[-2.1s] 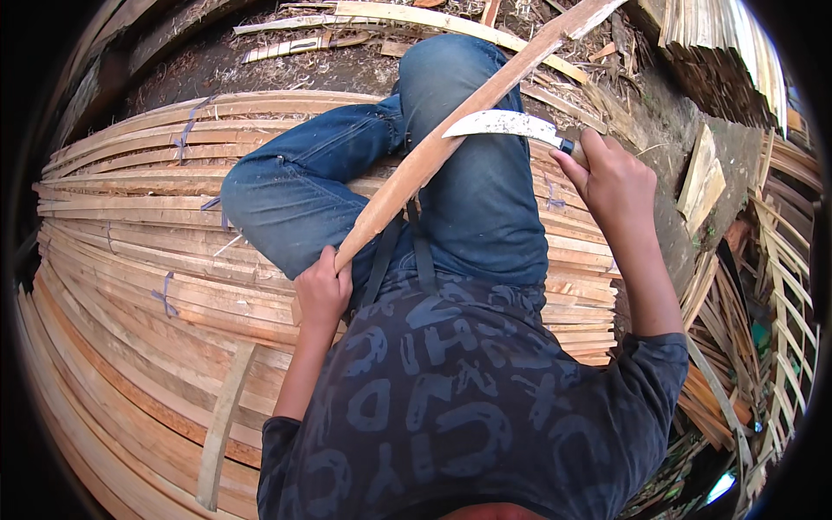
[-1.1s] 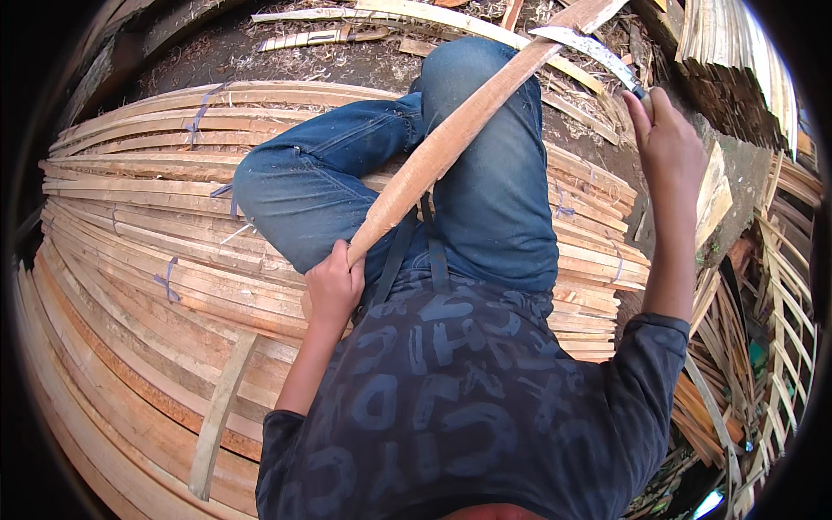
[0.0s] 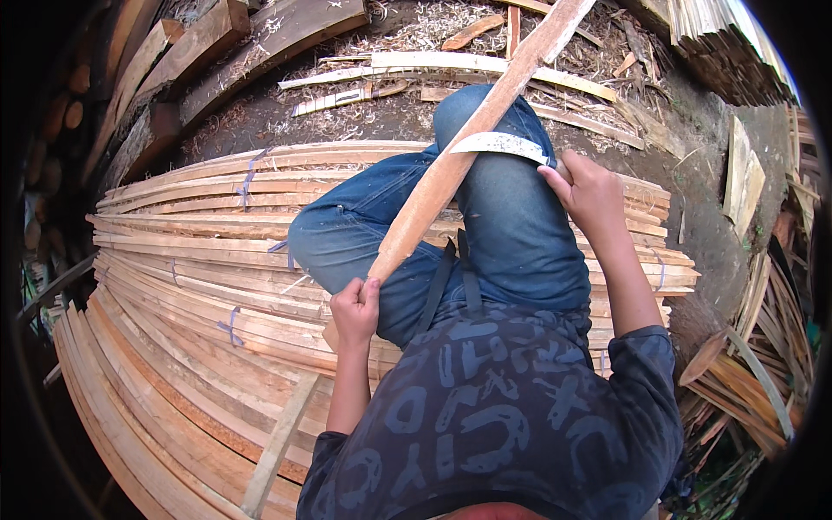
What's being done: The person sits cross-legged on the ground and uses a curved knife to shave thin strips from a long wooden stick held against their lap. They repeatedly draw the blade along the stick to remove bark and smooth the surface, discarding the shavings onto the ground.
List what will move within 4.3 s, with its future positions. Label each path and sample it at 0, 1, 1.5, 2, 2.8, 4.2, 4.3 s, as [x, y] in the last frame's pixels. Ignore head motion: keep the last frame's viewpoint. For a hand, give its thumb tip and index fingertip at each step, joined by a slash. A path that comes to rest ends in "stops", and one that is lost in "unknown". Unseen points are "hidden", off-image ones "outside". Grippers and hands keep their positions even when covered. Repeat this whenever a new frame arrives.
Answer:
long flat wooden stick: [473, 133] [468, 126] [465, 124] [475, 125] [481, 105] [486, 123] [486, 124]
curved knife: [523, 147] [508, 150] [503, 137] [532, 109] [484, 135] [511, 126] [514, 124]
left hand: [374, 276]/[363, 298] [381, 286]/[374, 303] [383, 283]/[374, 302] [386, 280]/[378, 301] [383, 265]/[370, 288] [407, 260]/[397, 280] [407, 260]/[397, 280]
right hand: [539, 172]/[567, 175] [529, 176]/[553, 181] [524, 157]/[552, 152] [554, 140]/[574, 150] [502, 156]/[529, 156] [533, 159]/[554, 162] [537, 155]/[558, 159]

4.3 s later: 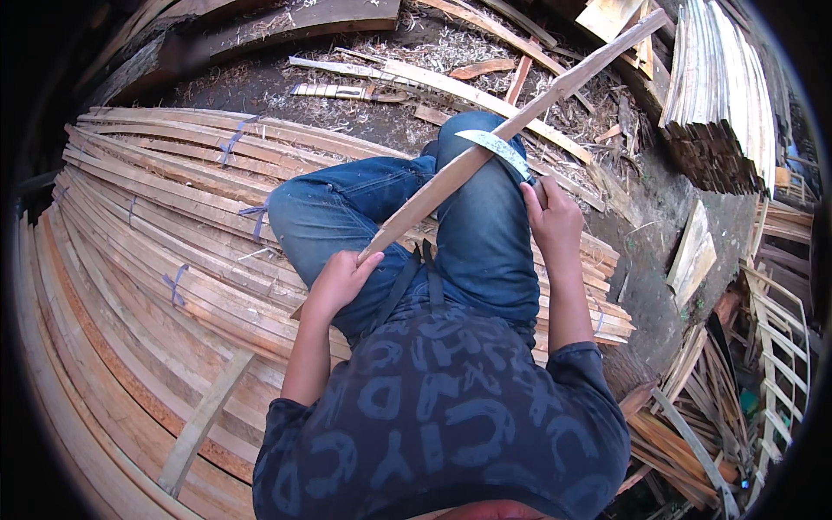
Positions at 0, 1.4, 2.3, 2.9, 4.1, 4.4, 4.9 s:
long flat wooden stick: [484, 151] [464, 159] [500, 198] [463, 218] [406, 212] [400, 243] [395, 240]
curved knife: [511, 156] [513, 133] [559, 193] [539, 198] [457, 163] [400, 234] [395, 271]
left hand: [380, 253]/[363, 271] [386, 270]/[367, 295] [392, 284]/[377, 297] [373, 301]/[355, 314] [359, 316]/[352, 336] [364, 314]/[356, 328] [366, 313]/[359, 328]
right hand: [522, 187]/[539, 194] [538, 150]/[565, 160] [556, 222]/[563, 242] [540, 227]/[529, 234] [467, 189]/[484, 191] [422, 255]/[434, 248] [414, 286]/[432, 273]

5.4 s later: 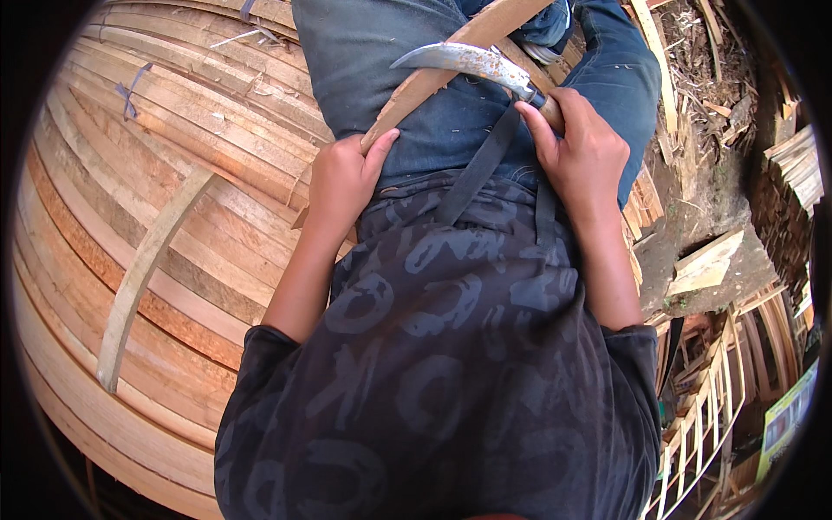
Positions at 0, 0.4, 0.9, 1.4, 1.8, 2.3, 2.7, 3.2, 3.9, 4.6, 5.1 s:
long flat wooden stick: [435, 75] [431, 58] [441, 38] [420, 70] [427, 60] [446, 42] [451, 51] [452, 64] [439, 76] [455, 48] [440, 67]
curved knife: [494, 68] [686, 63] [458, 63] [474, 37] [719, 67] [459, 70] [467, 82] [457, 97] [725, 47] [452, 71] [639, 25]
left hand: [394, 135]/[367, 160] [389, 137]/[368, 168] [401, 130]/[381, 165] [406, 124]/[387, 160] [400, 129]/[383, 162] [395, 132]/[373, 161] [395, 146]/[380, 164] [396, 143]/[379, 160] [399, 135]/[382, 163] [401, 128]/[382, 157] [408, 125]/[385, 158]
right hand: [522, 103]/[555, 101] [678, 94]/[683, 104] [481, 96]/[522, 98] [500, 60]/[541, 64] [711, 103]/[708, 119] [484, 103]/[522, 104] [494, 116]/[538, 116] [489, 126]/[533, 124] [710, 80]/[706, 108] [483, 95]/[528, 92] [629, 44]/[634, 78]

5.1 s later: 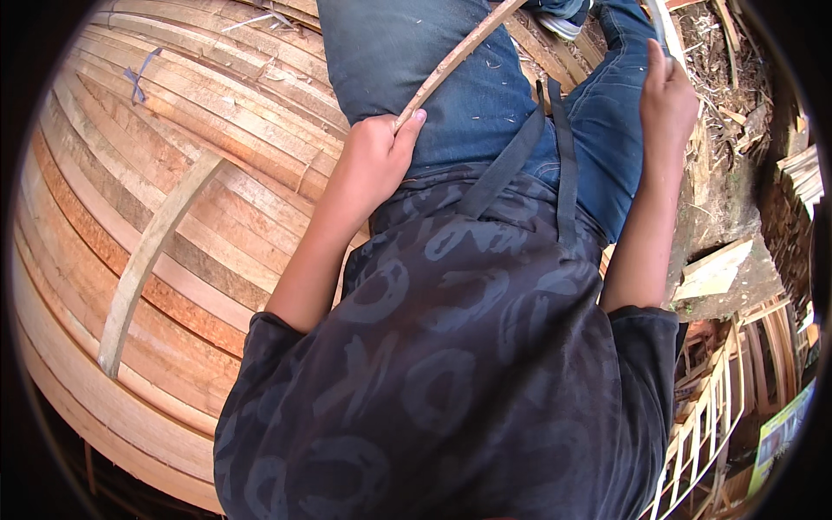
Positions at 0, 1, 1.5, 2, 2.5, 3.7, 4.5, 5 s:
curved knife: [658, 23] [520, 23] [685, 24] [602, 43] [546, 26] [520, 24] [558, 36] [606, 46]
right hand: [647, 43]/[651, 77] [548, 62]/[566, 43] [678, 39]/[689, 41] [601, 72]/[616, 69] [571, 66]/[594, 51] [543, 66]/[566, 66] [565, 66]/[582, 69] [671, 31]/[675, 47]

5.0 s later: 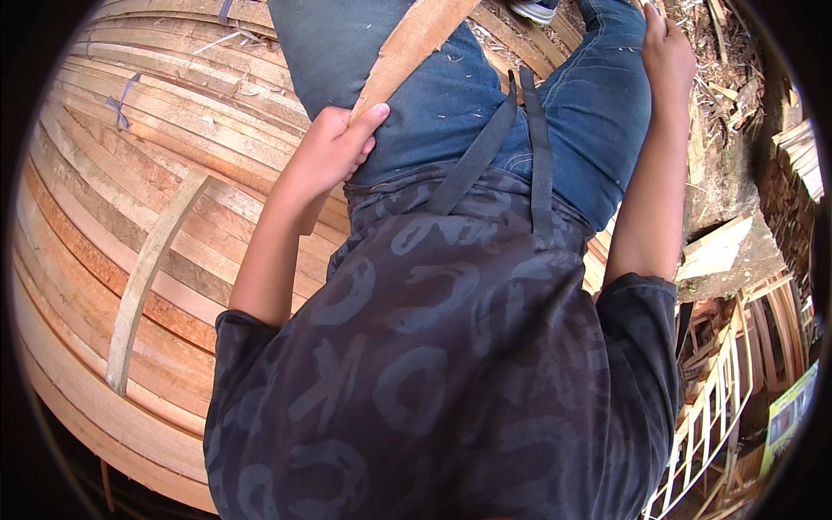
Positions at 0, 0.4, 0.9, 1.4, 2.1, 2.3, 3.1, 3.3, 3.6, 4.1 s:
long flat wooden stick: [411, 44] [413, 45] [407, 43] [415, 40] [417, 42] [415, 43] [418, 36] [411, 48] [420, 29] [405, 53]
curved knife: [576, 28] [613, 36] [645, 61] [668, 81] outside outside [604, 27] [515, 17] [462, 53] [504, 21]
left hand: [382, 106]/[358, 149] [387, 110]/[362, 152] [388, 109]/[365, 150] [385, 112]/[366, 156] [390, 111]/[372, 144] [391, 110]/[374, 145] [366, 125]/[353, 150] [361, 124]/[343, 149] [369, 119]/[348, 142] [378, 105]/[359, 133]
right hand: [649, 7]/[655, 24] [612, 62]/[622, 82] outside/[583, 12] [666, 108]/[653, 123] [525, 20]/[564, 29] [537, 14]/[573, 25] [597, 57]/[592, 60] [537, 62]/[556, 45] [489, 87]/[520, 78] [533, 54]/[574, 62]

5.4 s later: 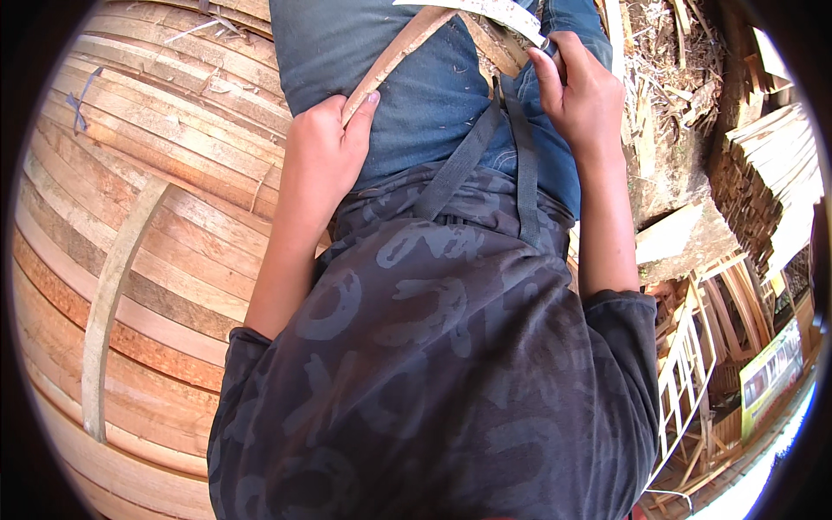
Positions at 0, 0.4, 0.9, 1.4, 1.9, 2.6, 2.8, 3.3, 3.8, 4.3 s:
long flat wooden stick: [408, 42] [409, 36] [406, 31] [398, 32] [403, 28] [403, 23] [404, 27] outside [444, 20] [463, 28]
curved knife: [511, 16] [740, 75] [519, 6] [525, 7] outside outside [670, 28] [580, 16] [529, 24] [571, 33]
left hand: [375, 96]/[352, 130] [371, 90]/[344, 130] [370, 91]/[339, 135] [370, 89]/[335, 137] [378, 81]/[343, 131] [377, 81]/[341, 130] [374, 82]/[342, 131] [364, 86]/[331, 132] [377, 98]/[336, 133] [392, 88]/[349, 130]
right hand: [529, 49]/[548, 44] [723, 97]/[713, 106] [525, 33]/[540, 33] [532, 28]/[559, 41] [564, 8]/[589, 25] [511, 14]/[547, 28] [667, 41]/[668, 60] [573, 45]/[574, 64] [548, 69]/[574, 87] [599, 70]/[622, 94]

